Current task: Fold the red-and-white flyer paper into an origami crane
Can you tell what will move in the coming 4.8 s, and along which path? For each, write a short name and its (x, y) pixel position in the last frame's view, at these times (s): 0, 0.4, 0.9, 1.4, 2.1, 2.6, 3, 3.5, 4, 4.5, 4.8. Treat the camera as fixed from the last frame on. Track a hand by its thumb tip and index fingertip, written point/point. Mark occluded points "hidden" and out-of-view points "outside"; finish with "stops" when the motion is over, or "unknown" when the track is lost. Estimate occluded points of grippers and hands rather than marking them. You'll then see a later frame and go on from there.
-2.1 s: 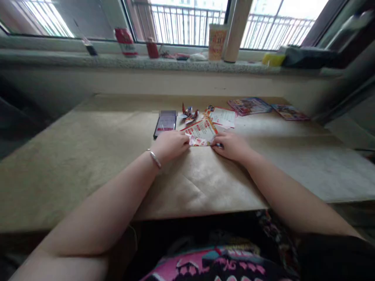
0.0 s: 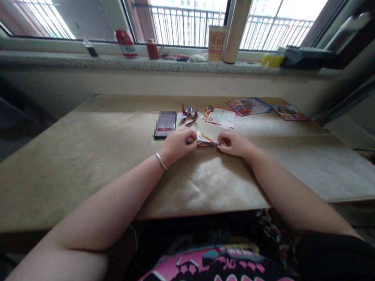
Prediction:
left hand: (195, 141)/(194, 142) (194, 141)/(193, 142) (196, 143)/(196, 144) (201, 147)/(200, 148) (200, 149)/(196, 149) (201, 151)/(192, 147) (201, 148)/(198, 141) (201, 152)/(204, 150) (197, 147)/(197, 148) (199, 149)/(197, 139) (199, 149)/(201, 141)
right hand: (222, 147)/(222, 146) (225, 146)/(225, 146) (213, 145)/(214, 143) (208, 149)/(207, 150) (215, 149)/(214, 150) (216, 149)/(216, 150) (214, 149)/(212, 150) (218, 140)/(213, 141) (217, 144)/(213, 140) (215, 151)/(210, 148) (213, 153)/(209, 145)

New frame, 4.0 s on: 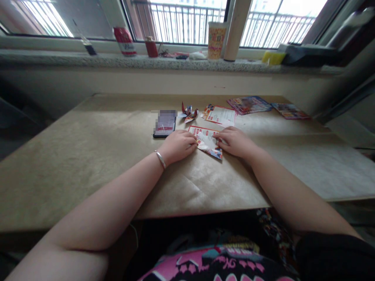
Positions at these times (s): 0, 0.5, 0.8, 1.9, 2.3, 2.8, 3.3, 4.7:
red-and-white flyer paper: (207, 141) (204, 140) (205, 139) (210, 139) (214, 140) (214, 140) (216, 139) (212, 143)
left hand: (197, 146)/(197, 147) (199, 149)/(197, 138) (199, 148)/(201, 139) (199, 151)/(205, 149) (198, 152)/(205, 139) (199, 150)/(204, 147) (200, 153)/(206, 146) (201, 155)/(206, 147)
right hand: (217, 143)/(213, 139) (215, 150)/(210, 147) (213, 152)/(209, 144) (218, 146)/(219, 150) (219, 139)/(219, 142) (220, 142)/(220, 142) (222, 138)/(223, 138) (216, 142)/(218, 144)

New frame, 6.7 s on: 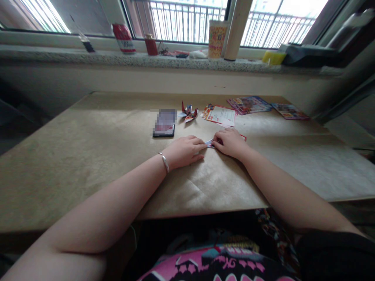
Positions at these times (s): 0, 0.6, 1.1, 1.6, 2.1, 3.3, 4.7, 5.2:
left hand: (203, 157)/(208, 148) (203, 156)/(203, 149) (205, 156)/(203, 150) (199, 153)/(199, 151) (198, 151)/(202, 150) (201, 153)/(203, 150) (200, 150)/(202, 152) (196, 149)/(198, 152)

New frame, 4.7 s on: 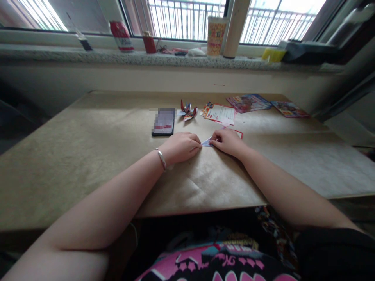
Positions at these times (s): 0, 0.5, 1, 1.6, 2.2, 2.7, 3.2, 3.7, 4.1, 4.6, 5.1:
red-and-white flyer paper: (207, 143) (208, 143) (207, 142) (208, 132) (208, 133) (208, 132) (209, 132) (209, 133) (211, 133) (212, 132) (211, 135)
right hand: (210, 142)/(213, 143) (211, 142)/(213, 143) (210, 147)/(209, 145) (210, 143)/(208, 143) (212, 143)/(209, 144) (212, 147)/(207, 149) (213, 149)/(206, 148) (215, 146)/(209, 147) (221, 141)/(216, 142) (230, 134)/(226, 135) (221, 141)/(217, 135)

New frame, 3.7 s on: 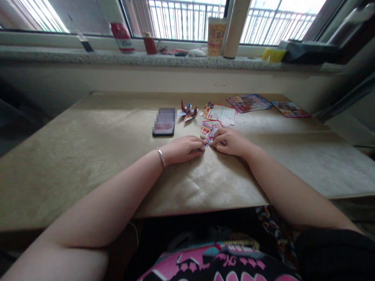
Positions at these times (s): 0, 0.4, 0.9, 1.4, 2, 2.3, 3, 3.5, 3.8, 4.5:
red-and-white flyer paper: (209, 133) (211, 133) (212, 132) (211, 135) (203, 140) (203, 141) (211, 137) (215, 136) (206, 138) (205, 137)
left hand: (201, 154)/(204, 153) (201, 154)/(204, 153) (201, 154)/(204, 153) (201, 151)/(202, 150) (200, 146)/(200, 146) (199, 145)/(199, 145) (194, 143)/(194, 144) (191, 143)/(192, 143) (201, 147)/(198, 143) (200, 146)/(197, 147)
right hand: (216, 146)/(210, 147) (221, 141)/(216, 142) (230, 134)/(226, 135) (221, 141)/(217, 135) (207, 146)/(206, 146) (209, 144)/(208, 145) (220, 140)/(220, 141) (225, 138)/(224, 139) (215, 141)/(214, 142) (210, 145)/(209, 145)

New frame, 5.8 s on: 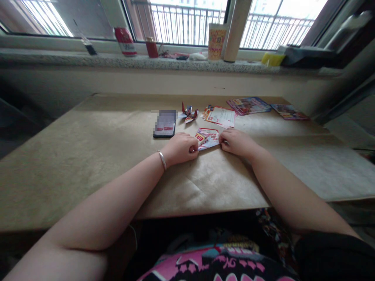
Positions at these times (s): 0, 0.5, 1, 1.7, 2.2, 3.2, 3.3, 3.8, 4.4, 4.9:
red-and-white flyer paper: (207, 139) (205, 144) (205, 145) (205, 145) (206, 145) (204, 145) (203, 145) stops
left hand: (196, 152)/(194, 153) (200, 148)/(203, 145) (201, 161)/(203, 141) (199, 152)/(203, 140) (200, 153)/(200, 136) (197, 139)/(195, 121) (195, 137)/(194, 123) (187, 147)/(193, 136) (195, 155)/(200, 146) (198, 160)/(199, 145)
right hand: (223, 144)/(221, 145) (221, 140)/(219, 143) (219, 140)/(215, 140) (218, 132)/(215, 141) (215, 147)/(215, 144) (212, 156)/(206, 138) (212, 155)/(206, 138) (212, 153)/(207, 137) (211, 150)/(205, 141) (214, 155)/(207, 142)

